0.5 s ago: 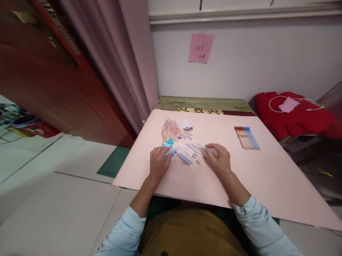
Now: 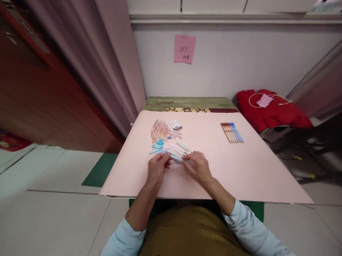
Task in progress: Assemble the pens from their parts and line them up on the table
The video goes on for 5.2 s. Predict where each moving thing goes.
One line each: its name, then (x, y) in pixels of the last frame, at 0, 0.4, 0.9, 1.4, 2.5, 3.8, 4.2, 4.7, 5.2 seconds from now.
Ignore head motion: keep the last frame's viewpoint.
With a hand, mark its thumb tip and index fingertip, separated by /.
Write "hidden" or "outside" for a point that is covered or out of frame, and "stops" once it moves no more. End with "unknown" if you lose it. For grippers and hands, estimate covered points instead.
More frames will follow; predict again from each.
pale blue pen lower barrel: hidden hidden hidden (176, 157) (182, 162) (182, 165) (202, 147) stops
blue pen upper barrel: (163, 151) (163, 151) (163, 151) (163, 151) (163, 151) (163, 151) (163, 151) (162, 158) (162, 159)
white ink refill: (175, 157) (162, 157) (156, 158) (149, 155) (164, 155) (175, 159) hidden hidden hidden
left hand: (170, 153)/(169, 156) (153, 151)/(153, 154) (148, 152)/(149, 154) (141, 151)/(141, 153) (155, 148)/(156, 151) (177, 157)/(178, 159) (153, 157)/(155, 158) (158, 157)/(160, 158) (159, 163)/(160, 162)
right hand: (185, 161)/(184, 160) (194, 152)/(193, 153) (179, 160)/(182, 162) (181, 160)/(182, 163) (189, 168)/(189, 167) (188, 171)/(187, 167) (209, 153)/(208, 151) stops

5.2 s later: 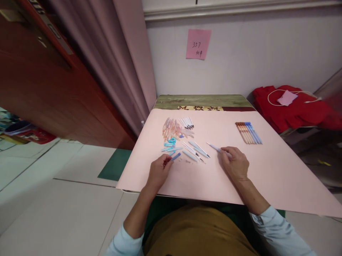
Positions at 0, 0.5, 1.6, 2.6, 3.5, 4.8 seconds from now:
blue pen upper barrel: (175, 157) (186, 156) (203, 157) (203, 156) (203, 156) (207, 150)
left hand: (172, 160)/(172, 160) (183, 159)/(184, 158) (200, 158)/(200, 156) (196, 154)/(193, 155) (203, 159)/(196, 147) (185, 161)/(187, 163)
right hand: (225, 152)/(223, 150) (202, 158)/(199, 154) (209, 157)/(208, 153) (209, 157)/(208, 155) (207, 157)/(203, 157) (211, 155)/(210, 154)

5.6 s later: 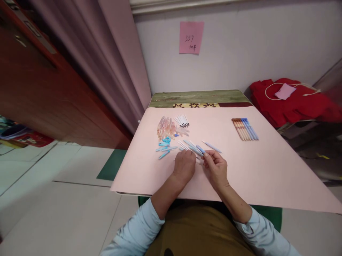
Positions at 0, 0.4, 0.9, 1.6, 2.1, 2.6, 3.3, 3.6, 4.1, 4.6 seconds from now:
blue pen upper barrel: (200, 149) (201, 150) (196, 154) (194, 158) (193, 157) (194, 157) (194, 156) (173, 151) (170, 152) (174, 147)
left hand: (191, 159)/(193, 161) (192, 159)/(194, 159) (189, 149)/(187, 151) (191, 151)/(189, 151) (191, 153)/(189, 151) (190, 152)/(189, 151) (197, 159)/(195, 156) (175, 148)/(175, 149) (171, 150)/(171, 149) (175, 145)/(175, 146)
right hand: (205, 154)/(204, 154) (205, 154)/(204, 154) (200, 158)/(199, 157) (194, 163)/(194, 164) (194, 163)/(194, 164) (194, 163)/(194, 163) (195, 163)/(195, 157) (202, 158)/(201, 155) (223, 151)/(221, 150) (215, 149)/(215, 148)

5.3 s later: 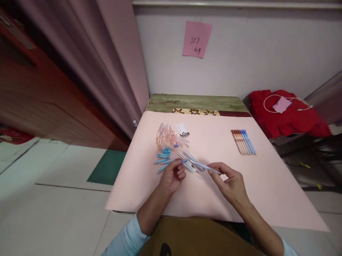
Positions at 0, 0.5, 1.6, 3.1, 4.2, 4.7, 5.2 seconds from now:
pale blue pen lower barrel: (207, 168) (207, 170) (209, 172) (203, 170) (201, 178) (200, 177) (204, 184)
blue pen upper barrel: (183, 161) (183, 159) (188, 161) (190, 159) (195, 169) (193, 164) (196, 164)
left hand: (182, 162)/(180, 161) (188, 160)/(185, 160) (191, 159)/(189, 162) (198, 163)/(197, 164) (196, 163)/(195, 167) (197, 166)/(198, 169) (200, 168)/(201, 172)
right hand: (211, 172)/(209, 169) (210, 173)/(207, 171) (212, 176)/(211, 172) (211, 175)/(210, 185) (201, 180)/(201, 184) (203, 181)/(200, 185) (205, 179)/(198, 188)

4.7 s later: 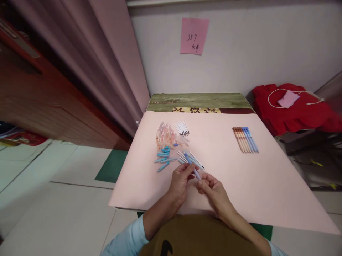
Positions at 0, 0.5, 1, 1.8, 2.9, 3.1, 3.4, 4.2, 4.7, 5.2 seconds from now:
pale blue pen lower barrel: (197, 176) (200, 183) (201, 176) (203, 174) (204, 173) (203, 175) (203, 175) (261, 143) (254, 139) (253, 140)
blue pen upper barrel: (191, 163) (193, 163) (196, 162) (197, 162) (196, 163) (195, 164) (198, 166) (259, 132) (252, 130) (251, 131)
small blue pen top cap: (175, 144) (175, 144) (175, 144) (175, 143) (188, 156) (189, 156) (194, 158) (259, 126) (251, 125) (250, 126)
left hand: (195, 165)/(196, 168) (197, 166)/(198, 170) (191, 162)/(191, 163) (175, 146)/(176, 146) (191, 159)/(190, 153) (193, 160)/(192, 154) (196, 159)/(197, 155) (191, 184)/(193, 180) (192, 188)/(195, 186) (192, 187)/(195, 186)
right hand: (200, 180)/(198, 183) (202, 178)/(196, 187) (202, 180)/(201, 183) (206, 181)/(202, 182) (208, 179)/(205, 177) (205, 182)/(205, 181) (204, 180)/(205, 183) (262, 149)/(261, 150) (257, 142)/(257, 144) (257, 142)/(257, 143)

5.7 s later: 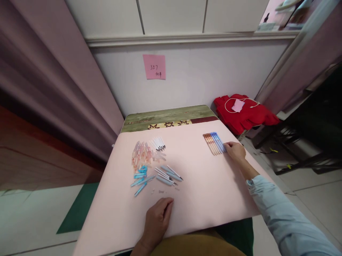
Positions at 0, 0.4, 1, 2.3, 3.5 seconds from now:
left hand: (171, 205)/(174, 203) (171, 205)/(174, 202) (172, 206)/(175, 202) (174, 209)/(177, 208) (145, 196)/(146, 195)
right hand: (225, 144)/(226, 146) (238, 144)/(233, 144) (229, 147)/(227, 146) (219, 155)/(216, 151) (176, 180)/(179, 180)

